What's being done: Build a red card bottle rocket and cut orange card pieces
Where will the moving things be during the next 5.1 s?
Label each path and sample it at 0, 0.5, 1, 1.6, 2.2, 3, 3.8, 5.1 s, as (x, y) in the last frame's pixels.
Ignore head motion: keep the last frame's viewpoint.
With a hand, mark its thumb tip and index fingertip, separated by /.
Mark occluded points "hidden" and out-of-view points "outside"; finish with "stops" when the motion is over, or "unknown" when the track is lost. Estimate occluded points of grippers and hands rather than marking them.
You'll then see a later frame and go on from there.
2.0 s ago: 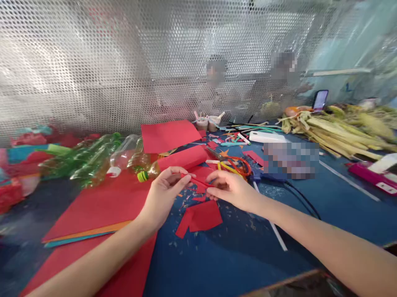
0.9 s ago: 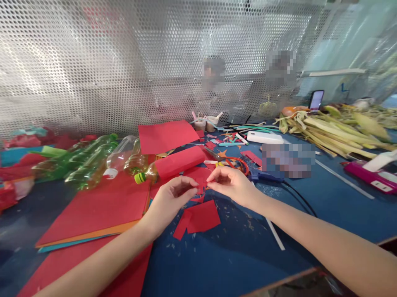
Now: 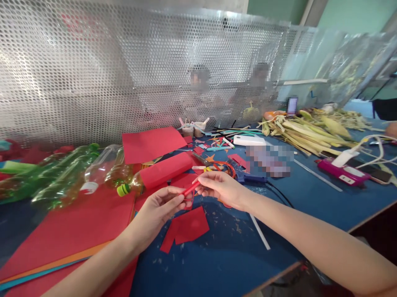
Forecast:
small rolled red card piece: (191, 189) (190, 189) (187, 189) (178, 187) (184, 198) (194, 194) (192, 197) (159, 174)
scissors with yellow and red handles: (214, 167) (214, 167) (214, 167) (214, 167) (214, 167) (214, 167) (214, 167) (212, 179)
left hand: (186, 196)/(184, 195) (187, 197)/(184, 194) (183, 193)/(179, 192) (177, 189)/(169, 188) (187, 196)/(186, 200) (187, 196)/(185, 194) (191, 201)/(187, 195) (158, 178)/(160, 179)
right hand: (197, 179)/(196, 185) (197, 179)/(196, 185) (196, 189)/(197, 188) (193, 191)/(198, 189) (215, 171)/(217, 174) (200, 195)/(199, 192) (198, 199)/(198, 189) (206, 185)/(208, 201)

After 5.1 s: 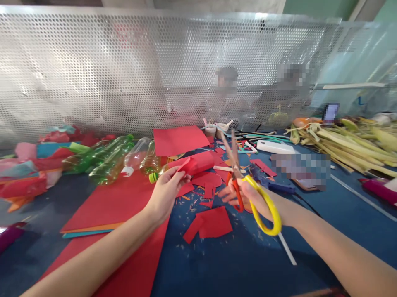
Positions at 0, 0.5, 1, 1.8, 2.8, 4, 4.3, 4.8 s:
small rolled red card piece: (188, 167) (187, 169) (192, 177) (193, 177) (193, 177) (199, 187) (203, 195) (209, 192)
scissors with yellow and red handles: (241, 177) (230, 206) (229, 203) (230, 199) (231, 197) (236, 178) (233, 174) (232, 169)
left hand: (187, 170)/(188, 171) (195, 173)/(192, 170) (205, 180)/(200, 176) (205, 183)/(197, 188) (194, 173)/(191, 177) (207, 181)/(207, 193) (208, 193)/(208, 202) (213, 194)/(210, 191)
right hand: (233, 182)/(232, 199) (214, 219)/(230, 214) (212, 214)/(225, 208) (217, 209)/(231, 207) (215, 210)/(237, 207) (228, 178)/(236, 187) (235, 177)/(238, 178) (221, 204)/(217, 185)

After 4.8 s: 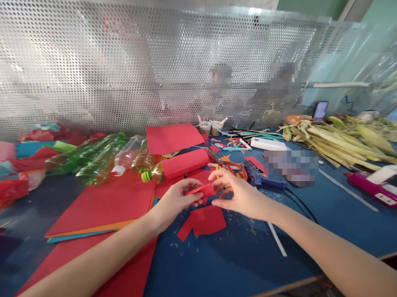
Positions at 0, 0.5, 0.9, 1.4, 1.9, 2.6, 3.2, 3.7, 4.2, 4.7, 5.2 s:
small rolled red card piece: (203, 190) (205, 189) (201, 185) (204, 183) (209, 176) (207, 179) (206, 182) stops
left hand: (207, 192)/(204, 189) (210, 196)/(206, 191) (206, 193)/(201, 187) (204, 192)/(191, 181) (202, 193)/(204, 188) (203, 192)/(199, 191) (205, 193)/(196, 193) (202, 192)/(196, 192) (200, 189)/(194, 181) (200, 195)/(204, 192) (199, 193)/(200, 190)
right hand: (214, 202)/(211, 183) (213, 195)/(218, 186) (216, 193)/(211, 193) (215, 188)/(213, 189) (219, 183)/(216, 182) (214, 189)/(214, 188) (214, 191)/(217, 190) (213, 190)/(218, 189) (214, 189)/(217, 188) (214, 189)/(218, 187) (214, 190)/(212, 187)

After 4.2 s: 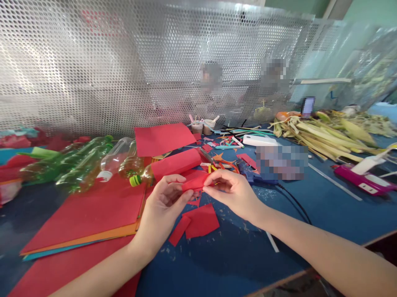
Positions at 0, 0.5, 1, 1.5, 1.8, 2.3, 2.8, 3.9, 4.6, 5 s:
left hand: (191, 191)/(184, 183) (190, 197)/(194, 194) (189, 195)/(190, 192) (191, 198)/(191, 195) (192, 195)/(189, 194) (191, 193)/(189, 194) (190, 194)/(190, 194) (189, 192)/(192, 191) (190, 196)/(191, 193) (190, 195)/(186, 193)

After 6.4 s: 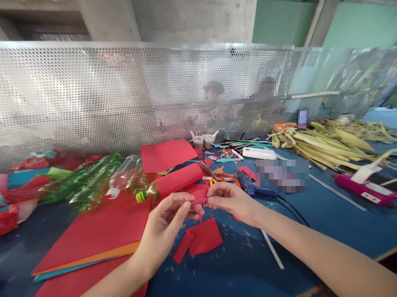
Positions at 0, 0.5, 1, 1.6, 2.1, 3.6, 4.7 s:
small rolled red card piece: (198, 196) (200, 193) (199, 196) (198, 197) (200, 195) (198, 206) (195, 210)
left hand: (189, 203)/(192, 202) (195, 202)/(194, 202) (195, 207)/(192, 206) (192, 210)/(193, 211) (193, 208)/(193, 208) (197, 204)/(198, 202) (196, 213)/(200, 210)
right hand: (207, 202)/(210, 198) (208, 198)/(211, 196) (208, 201)/(210, 202) (208, 204)/(209, 204) (208, 204)/(206, 182) (202, 210)/(205, 207) (203, 208)/(204, 209)

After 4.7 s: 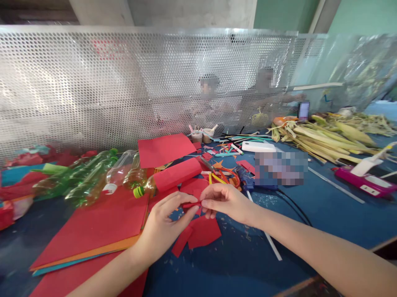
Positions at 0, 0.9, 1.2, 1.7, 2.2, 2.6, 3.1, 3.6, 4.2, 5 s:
small rolled red card piece: (193, 205) (195, 203) (194, 199) (195, 198) (195, 198) (195, 198) (195, 198) (196, 197) (199, 205) (200, 207)
left hand: (194, 208)/(197, 205) (198, 204)/(194, 203) (196, 201)/(197, 198) (195, 201)/(197, 197) (194, 199)/(198, 189) (184, 193)/(197, 194) (186, 195)/(193, 197) (194, 200)/(196, 191) (198, 206)/(202, 205) (199, 209)/(205, 209)

